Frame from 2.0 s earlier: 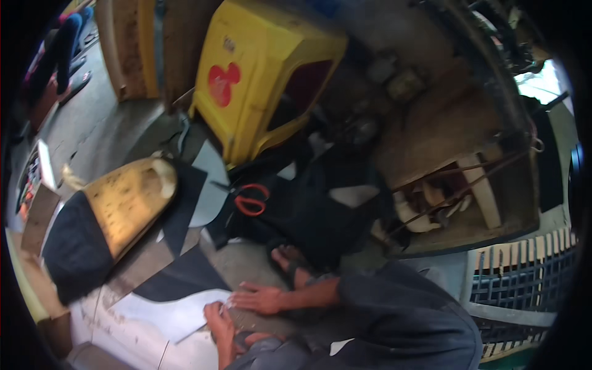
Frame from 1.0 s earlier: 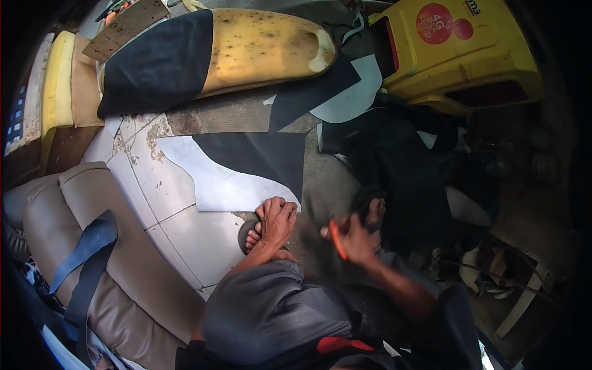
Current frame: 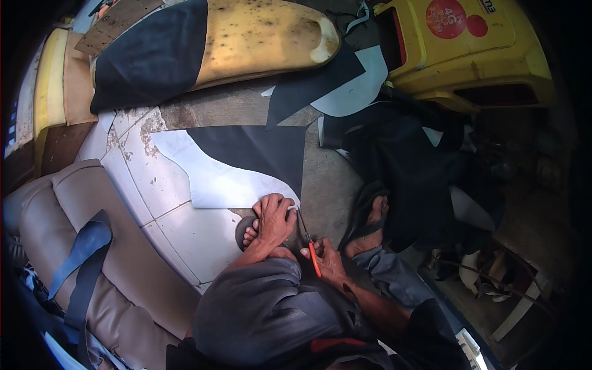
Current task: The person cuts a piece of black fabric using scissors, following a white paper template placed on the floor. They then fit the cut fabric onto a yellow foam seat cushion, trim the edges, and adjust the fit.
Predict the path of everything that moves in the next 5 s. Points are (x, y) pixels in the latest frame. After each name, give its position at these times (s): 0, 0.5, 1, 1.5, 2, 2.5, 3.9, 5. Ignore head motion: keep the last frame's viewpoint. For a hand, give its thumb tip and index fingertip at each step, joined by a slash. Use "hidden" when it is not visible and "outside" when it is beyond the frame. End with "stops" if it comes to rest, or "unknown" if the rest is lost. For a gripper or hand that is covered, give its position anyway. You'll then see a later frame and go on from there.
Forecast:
orange-handled scissors: (310, 243) (304, 245) (300, 237) (305, 238) (309, 232) (313, 226) (317, 211) (316, 208)
right hand: (303, 250)/(316, 249) (293, 247)/(304, 255) (290, 238)/(301, 251) (296, 237)/(304, 248) (299, 234)/(310, 244) (303, 229)/(316, 236) (308, 221)/(319, 214) (307, 217)/(316, 213)

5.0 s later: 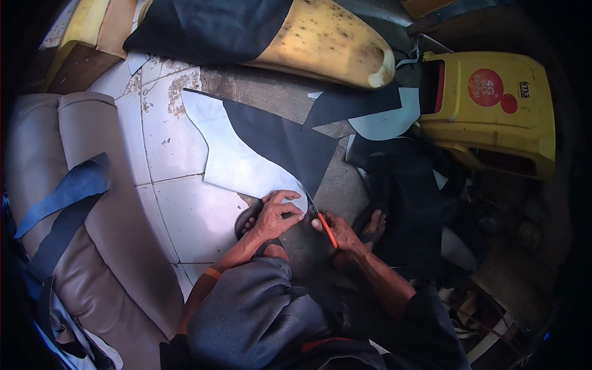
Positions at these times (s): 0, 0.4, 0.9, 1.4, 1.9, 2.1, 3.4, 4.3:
orange-handled scissors: (320, 216) (321, 210) (316, 203) (321, 202) (326, 218) (326, 218) (321, 205) (307, 192)
black fabric panel with white backing: (237, 163) (237, 162) (235, 163) (237, 160) (260, 157) (260, 158) (260, 155) (257, 153)
left hand: (299, 220)/(299, 215) (299, 220)/(299, 216) (300, 220)/(299, 216) (278, 182)/(277, 171) (279, 172)/(270, 149) (282, 172)/(269, 147) (279, 172)/(265, 148) (273, 172)/(263, 147)
right hand: (313, 222)/(318, 221) (313, 219)/(322, 216) (309, 212)/(319, 207) (316, 212)/(326, 208) (318, 226)/(327, 226) (317, 224)/(328, 221) (310, 212)/(326, 205) (297, 202)/(316, 191)

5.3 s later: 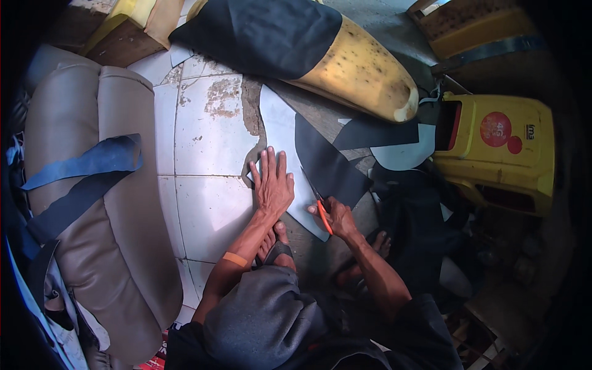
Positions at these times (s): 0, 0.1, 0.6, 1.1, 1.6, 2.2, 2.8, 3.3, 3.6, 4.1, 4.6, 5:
orange-handled scissors: (320, 203) (320, 202) (321, 203) (320, 203) (319, 202) (320, 203) (319, 203) (318, 204) (314, 202) (308, 197) (309, 193) (303, 190)
left hand: (290, 176)/(281, 153) (290, 173)/(280, 150) (289, 163)/(286, 146) (273, 128)/(266, 120) (276, 124)/(272, 117) (280, 134)/(275, 120) (281, 127)/(272, 114) (288, 138)/(276, 118) stops
right hand: (309, 207)/(327, 212) (308, 206)/(326, 212) (308, 206)/(327, 212) (309, 207)/(327, 212) (308, 207)/(326, 211) (308, 207)/(326, 211) (307, 207)/(325, 210) (307, 208)/(325, 212) (303, 205)/(321, 210) (298, 199)/(315, 210) (296, 195)/(312, 208) (292, 192)/(307, 205)

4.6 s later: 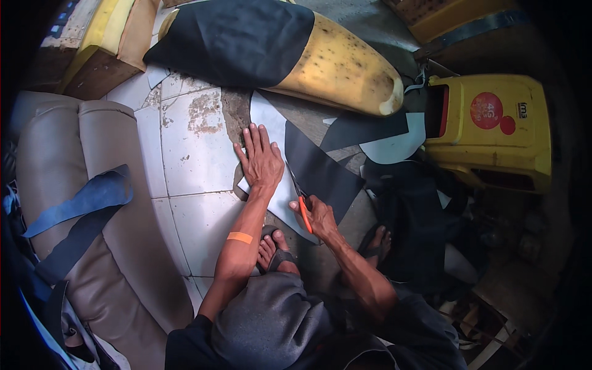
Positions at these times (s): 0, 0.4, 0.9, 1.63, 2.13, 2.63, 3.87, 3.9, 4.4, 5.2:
orange-handled scissors: (302, 198) (295, 196) (289, 191) (288, 186) (283, 183) (279, 174) (278, 168) (278, 167) (276, 154) (344, 174)
black fabric panel with white backing: (273, 172) (274, 171) (273, 170) (272, 169) (266, 171) (260, 169) (257, 167) (258, 165) (257, 164) (268, 176)
black fabric offcut: (320, 173) (320, 173) (320, 173) (320, 173) (320, 173) (320, 173) (320, 173) (320, 173) (320, 173) (355, 153)
right hand: (289, 202)/(307, 212) (284, 199)/(302, 209) (279, 194)/(295, 205) (278, 188)/(291, 204) (271, 183)/(286, 201) (268, 174)/(279, 195) (266, 166)/(275, 186) (265, 165)/(275, 184) (264, 153)/(272, 177) (333, 161)/(335, 177)

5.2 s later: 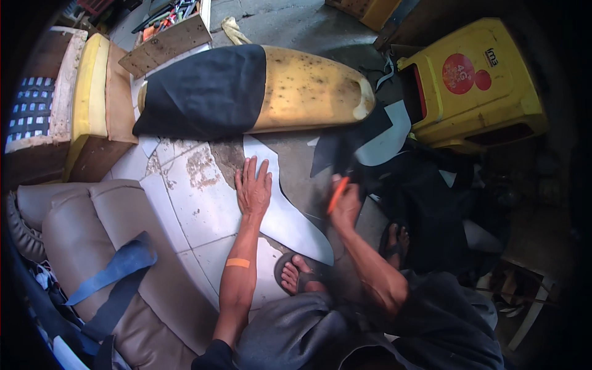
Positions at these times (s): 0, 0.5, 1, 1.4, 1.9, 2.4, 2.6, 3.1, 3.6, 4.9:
orange-handled scissors: (341, 188) (389, 190) (386, 193) (397, 189) (397, 189) (394, 188) (392, 188) (367, 219) (369, 226) (402, 267)
black fabric panel with white backing: (276, 208) (276, 205) (275, 209) (273, 197) (276, 186) (273, 178) (272, 178) (262, 175) (260, 175) (259, 299)
yellow foam seat with black cover: (257, 92) (257, 92) (257, 92) (257, 92) (257, 92) (257, 92) (257, 92) (257, 92) (257, 92) (235, 150)
black fabric offcut: (344, 166) (381, 205) (381, 205) (381, 205) (381, 205) (381, 205) (381, 205) hidden hidden hidden
left hand: (269, 175)/(265, 162) (309, 226)/(315, 214) (314, 248)/(321, 240) (322, 216)/(320, 211) (329, 199)/(320, 185) (331, 189)/(328, 184) (329, 186)/(326, 182) (320, 187)/(301, 186) (319, 187)/(301, 187) (268, 342)/(258, 328)
right hand: (329, 178)/(338, 191) (388, 198)/(395, 190) (386, 200)/(394, 192) (372, 203)/(378, 179) (348, 196)/(340, 193) (387, 207)/(394, 189) (389, 205)/(397, 187) (348, 226)/(358, 197) (342, 226)/(351, 210) (305, 233)/(309, 242)

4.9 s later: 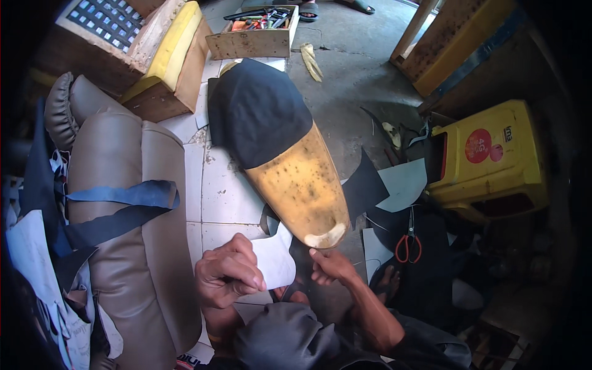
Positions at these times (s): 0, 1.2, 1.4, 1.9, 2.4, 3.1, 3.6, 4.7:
black fabric panel with white backing: (273, 257) (297, 251) (273, 256) (309, 197) (307, 189) (304, 188) (305, 189) (301, 208)
left hand: (265, 298)/(260, 284) (347, 332)/(350, 327) (335, 354)/(357, 347) (272, 211)/(269, 211) (250, 183)/(250, 177) (248, 182)/(245, 179) (245, 179)/(243, 178) (237, 173)/(247, 168)
right hand: (313, 243)/(312, 255) (315, 273)/(324, 258) (290, 259)/(284, 233) (344, 174)/(355, 158) (342, 155)/(340, 139) (334, 153)/(335, 131) (332, 148)/(339, 132) (336, 151)/(343, 151)

